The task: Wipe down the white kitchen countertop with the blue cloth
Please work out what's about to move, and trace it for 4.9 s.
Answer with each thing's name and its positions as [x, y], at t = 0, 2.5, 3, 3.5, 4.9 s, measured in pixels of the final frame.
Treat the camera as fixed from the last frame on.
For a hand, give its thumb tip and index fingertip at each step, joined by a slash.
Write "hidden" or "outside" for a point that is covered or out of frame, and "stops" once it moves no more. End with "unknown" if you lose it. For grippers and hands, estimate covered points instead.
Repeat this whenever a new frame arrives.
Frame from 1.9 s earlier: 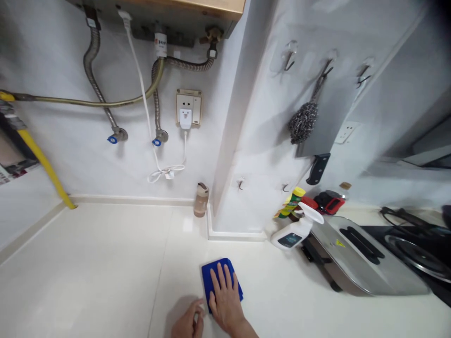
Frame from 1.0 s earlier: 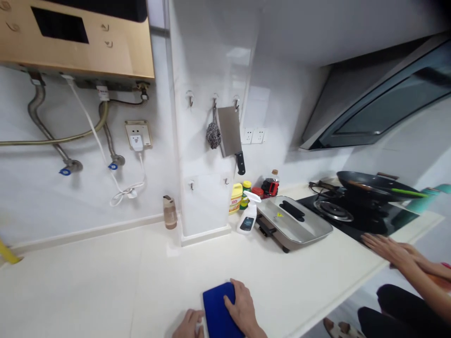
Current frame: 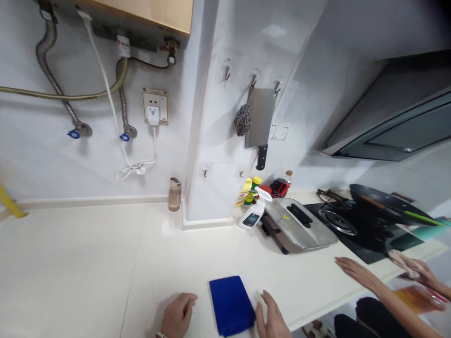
blue cleaning cloth: [231, 304] [191, 244] [220, 243] [278, 290] [245, 250]
right hand: [255, 307]/[259, 294] [178, 250]/[184, 234] [212, 246]/[214, 233] [269, 291]/[272, 274] [236, 250]/[240, 238]

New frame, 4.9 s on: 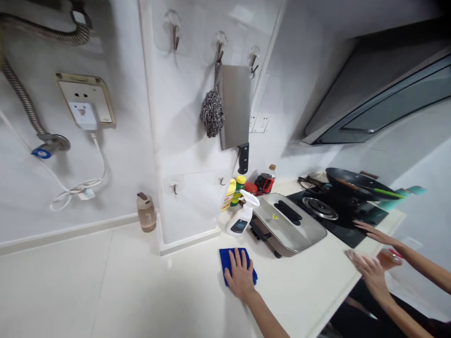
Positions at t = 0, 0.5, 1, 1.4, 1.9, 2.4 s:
blue cleaning cloth: [237, 267] [221, 256] [164, 287] [176, 336] outside outside
right hand: [228, 269]/[231, 252] [209, 262]/[212, 244] [148, 308]/[155, 275] outside/[163, 321] outside outside

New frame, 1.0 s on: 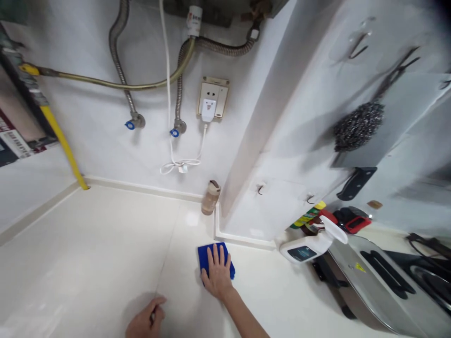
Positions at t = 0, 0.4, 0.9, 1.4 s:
blue cleaning cloth: [215, 262] [220, 306] outside outside
right hand: [201, 270]/[209, 249] [203, 317]/[211, 288] outside outside

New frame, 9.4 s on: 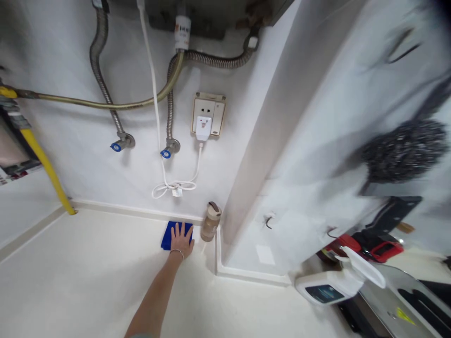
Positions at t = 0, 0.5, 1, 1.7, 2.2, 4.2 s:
blue cleaning cloth: [177, 237] [166, 308] outside outside outside outside
left hand: [191, 240]/[191, 227] [186, 317]/[189, 290] outside outside outside unknown

